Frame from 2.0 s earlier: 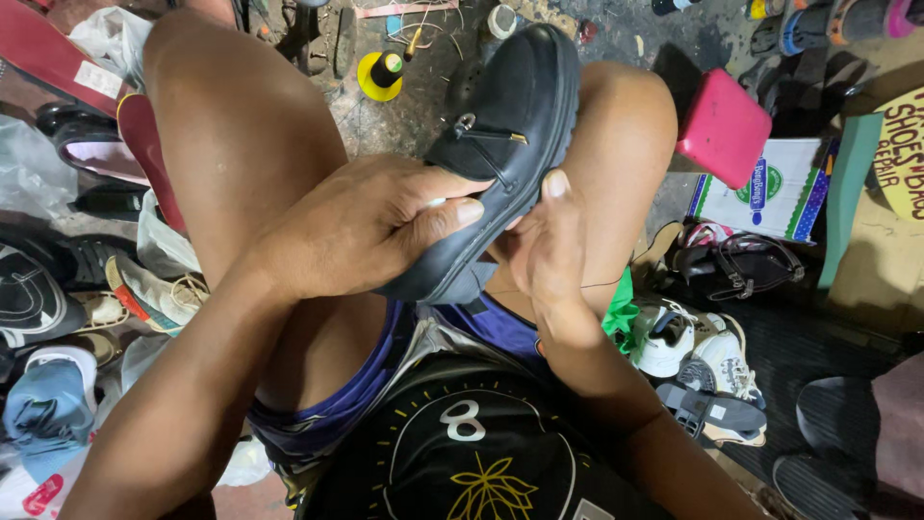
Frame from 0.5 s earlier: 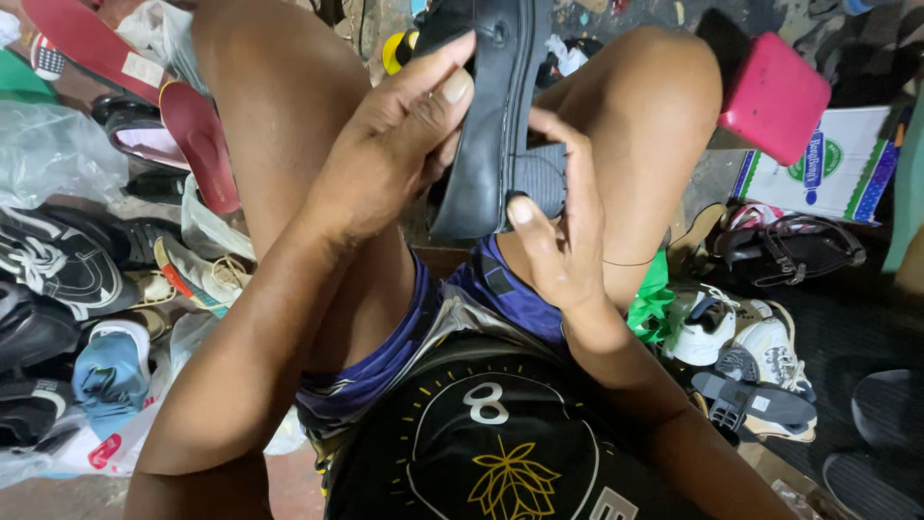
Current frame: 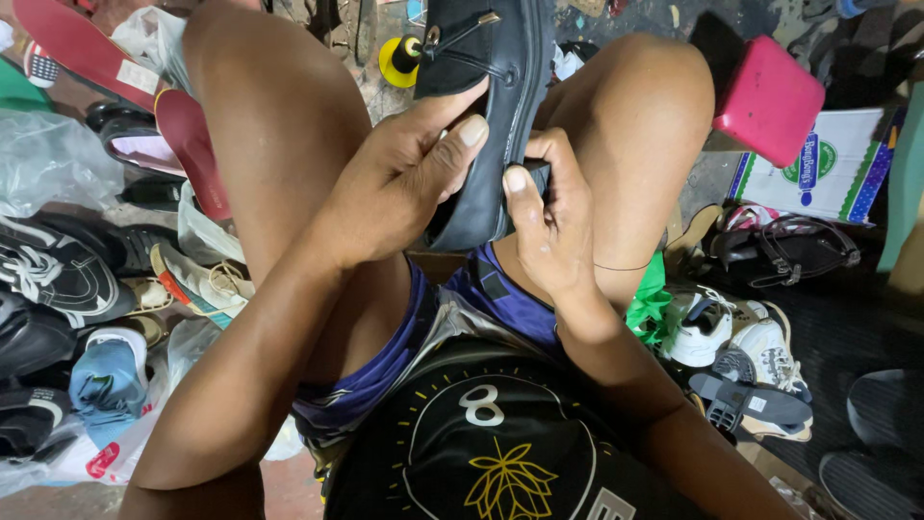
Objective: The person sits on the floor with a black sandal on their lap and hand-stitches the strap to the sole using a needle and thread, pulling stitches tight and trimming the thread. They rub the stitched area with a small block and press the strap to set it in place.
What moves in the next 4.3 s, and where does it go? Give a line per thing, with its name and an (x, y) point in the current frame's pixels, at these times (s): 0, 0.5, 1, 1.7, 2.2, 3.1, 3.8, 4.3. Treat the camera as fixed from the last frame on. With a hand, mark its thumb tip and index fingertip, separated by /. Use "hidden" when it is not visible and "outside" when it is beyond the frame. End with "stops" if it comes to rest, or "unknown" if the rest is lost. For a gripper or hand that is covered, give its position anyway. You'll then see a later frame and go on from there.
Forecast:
black loafer shoe: (488, 108) (519, 112) (520, 117) (513, 119) (455, 23) (418, 36) (414, 12) (467, 13)
left hand: (477, 135)/(499, 81) (502, 156)/(520, 130) (497, 144)/(512, 118) (473, 146)/(468, 146) (451, 112)/(427, 128) (463, 180)/(414, 44) (461, 160)/(409, 26) (468, 92)/(426, 1)
right hand: (512, 173)/(507, 165) (572, 150)/(516, 122) (571, 146)/(517, 130) (566, 170)/(548, 131) (652, 185)/(645, 166) (468, 168)/(448, 123) (529, 149)/(547, 136) (635, 59)/(638, 48)

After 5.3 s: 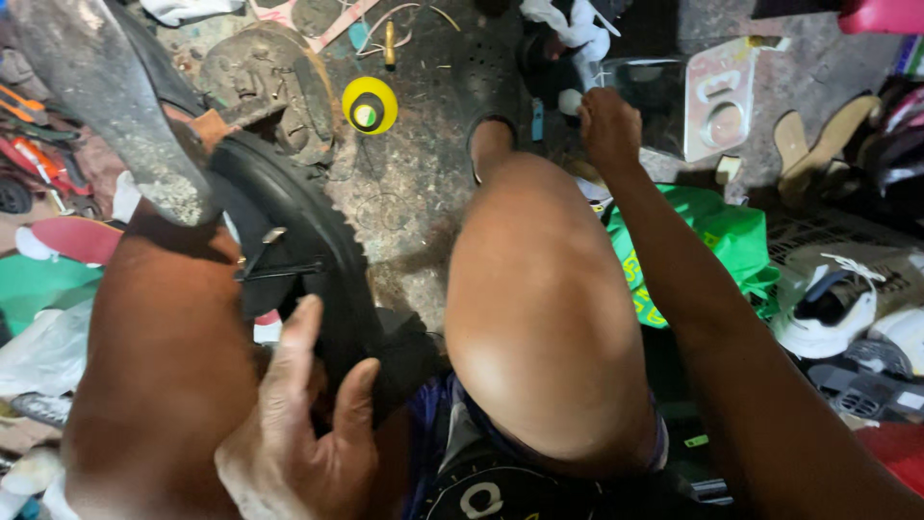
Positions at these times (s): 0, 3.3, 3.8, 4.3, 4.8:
black loafer shoe: (310, 267) hidden (359, 270) (312, 246) (343, 486)
yellow-handled stitching awl: (390, 42) (390, 42) (390, 42) (533, 95) (808, 198)

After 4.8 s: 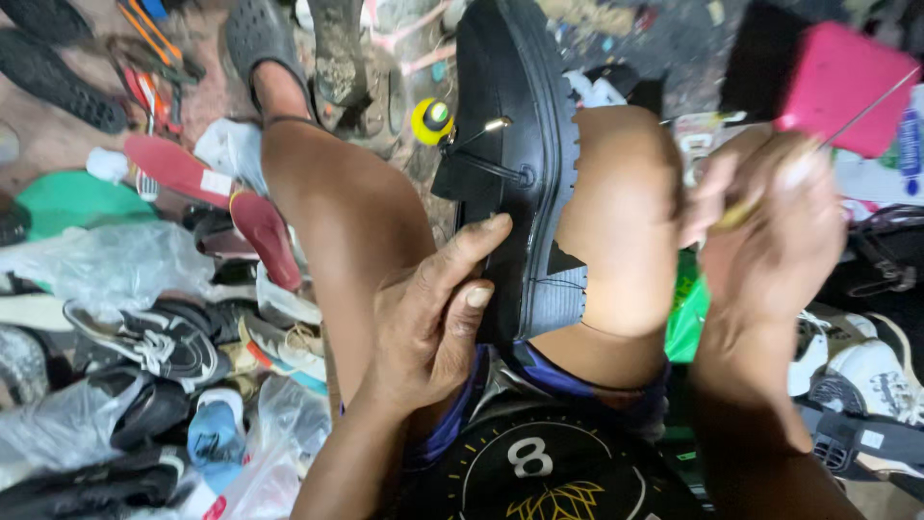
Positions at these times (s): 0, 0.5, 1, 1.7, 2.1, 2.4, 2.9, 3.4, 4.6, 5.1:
black loafer shoe: (517, 173) (542, 255) (490, 254) (509, 264) (500, 270) (509, 270) (511, 288) (526, 260) (507, 275) (506, 275)
yellow-handled stitching awl: (780, 181) (616, 274) (722, 288) (602, 308) (580, 289) (588, 288) (627, 275) (615, 244) (578, 313) (581, 316)
left hand: (485, 279)/(491, 232) (492, 343)/(488, 315) (488, 311)/(493, 294) (481, 340)/(506, 295) (488, 340)/(505, 291) (514, 342)/(515, 293) (501, 356)/(504, 314) (526, 359)/(527, 315) (504, 338)/(508, 299) (482, 352)/(508, 298)
right hand: (786, 151)/(741, 192) (549, 398)/(600, 341) (697, 337)/(708, 340) (600, 338)/(589, 320) (590, 329)/(576, 308) (589, 327)/(572, 301) (587, 321)/(604, 320) (554, 287)/(599, 288) (578, 351)/(551, 325) (586, 349)/(552, 324)

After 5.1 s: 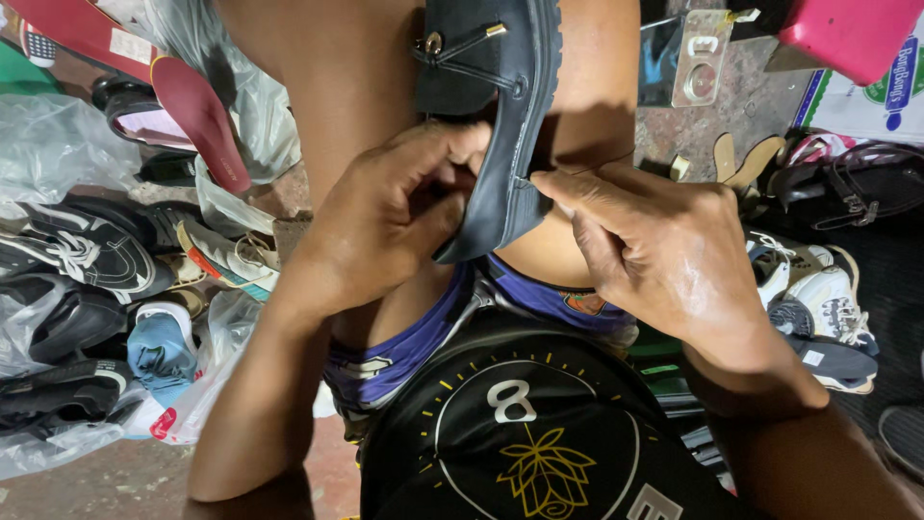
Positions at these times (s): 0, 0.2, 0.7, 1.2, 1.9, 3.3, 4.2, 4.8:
black loafer shoe: (494, 108) (490, 107) (495, 109) (494, 106) (484, 109) (488, 129) (495, 119) (496, 109)
yellow-handled stitching awl: (566, 207) (563, 202) (563, 204) (554, 198) (544, 188) (534, 182) (542, 180) (582, 199)
left hand: (459, 213)/(495, 139) (459, 214)/(489, 128) (467, 215)/(491, 133) (469, 209)/(498, 130) (464, 202)/(495, 131) (458, 172)/(466, 151) (468, 187)/(474, 170) (541, 215)/(519, 177)
right hand: (583, 212)/(547, 177) (578, 206)/(541, 170) (566, 197)/(540, 176) (562, 182)/(542, 173) (521, 183)/(528, 175) (540, 190)/(542, 174) (532, 190)/(575, 167) (617, 200)/(667, 195)

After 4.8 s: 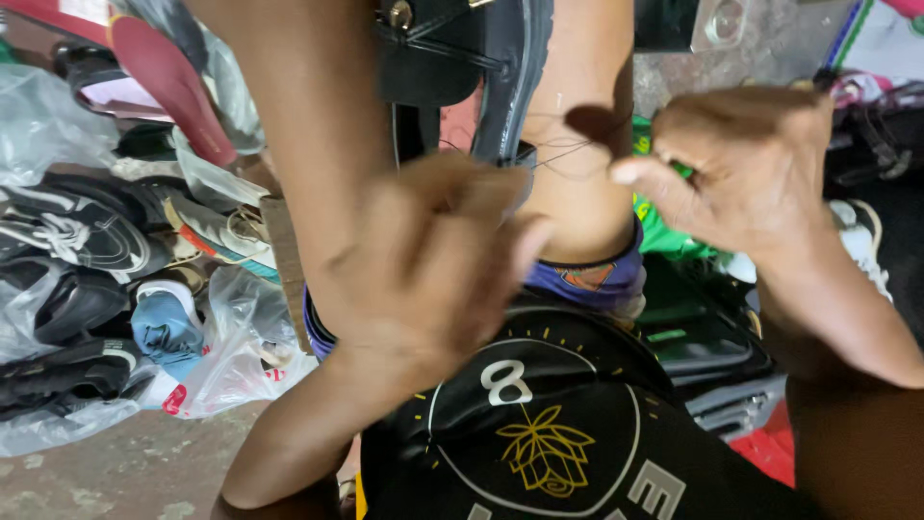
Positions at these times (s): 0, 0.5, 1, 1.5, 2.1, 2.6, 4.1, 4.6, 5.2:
black loafer shoe: (469, 72) (471, 69) (461, 67) (457, 55) (466, 51) (478, 77) (473, 90) (469, 39) (470, 34)
yellow-handled stitching awl: (582, 172) (622, 190) (633, 190) (593, 200) (554, 209) (561, 192) (649, 167) (551, 133) (545, 154)
black thread: (556, 149) (557, 187) (533, 211) (572, 136) (551, 169) (530, 201) (549, 172) (624, 76) (613, 99)
left hand: (530, 201)/(499, 159) (508, 191)/(520, 144) (536, 227)/(561, 93) (553, 240)/(518, 63) (520, 219)/(508, 103) (429, 191)/(388, 227) (430, 186)/(426, 160) (470, 168)/(444, 161) (454, 162)/(434, 137)
right hand: (624, 169)/(683, 161) (546, 219)/(581, 160) (572, 213)/(590, 193) (830, 13)/(839, 14) (614, 202)/(601, 162) (478, 237)/(545, 125) (588, 164)/(600, 177) (492, 107)/(524, 124) (562, 75)/(568, 92)

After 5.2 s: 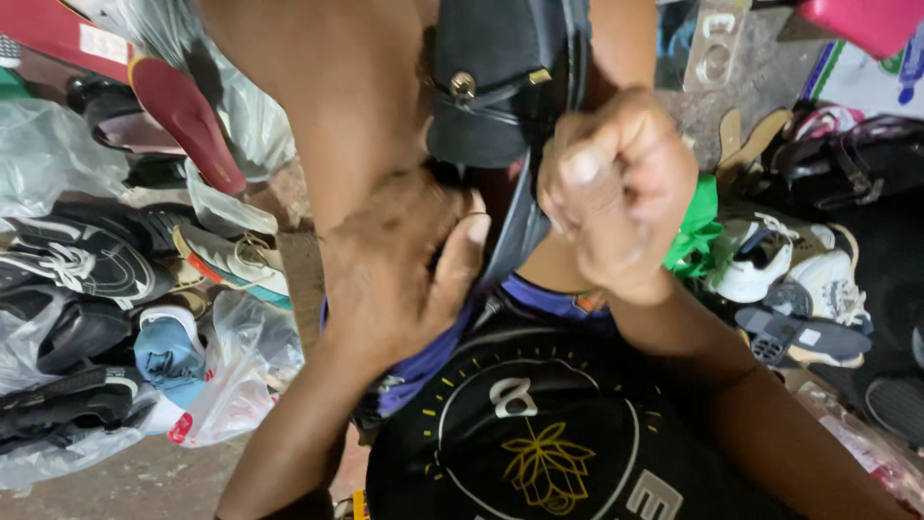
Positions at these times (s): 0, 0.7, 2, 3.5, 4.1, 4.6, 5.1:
black loafer shoe: (505, 116) (496, 151) (498, 149) (506, 162) stops
yellow-handled stitching awl: (570, 218) (562, 232) (552, 228) (559, 212) (552, 222) (538, 214) (560, 203)
black thread: (629, 173) (618, 192) (618, 192) hidden hidden hidden (549, 209)
left hand: (491, 225)/(472, 202) (494, 242)/(499, 213) (498, 244)/(486, 199) (434, 268)/(427, 275) (488, 224)/(502, 198) (485, 229)/(492, 206) (489, 220)/(487, 202)
right hand: (592, 162)/(594, 171) (578, 242)/(562, 216) (571, 218)/(545, 211) (576, 211)/(564, 203) (557, 227)/(561, 218) (557, 227)/(566, 209) (569, 208)/(625, 197)

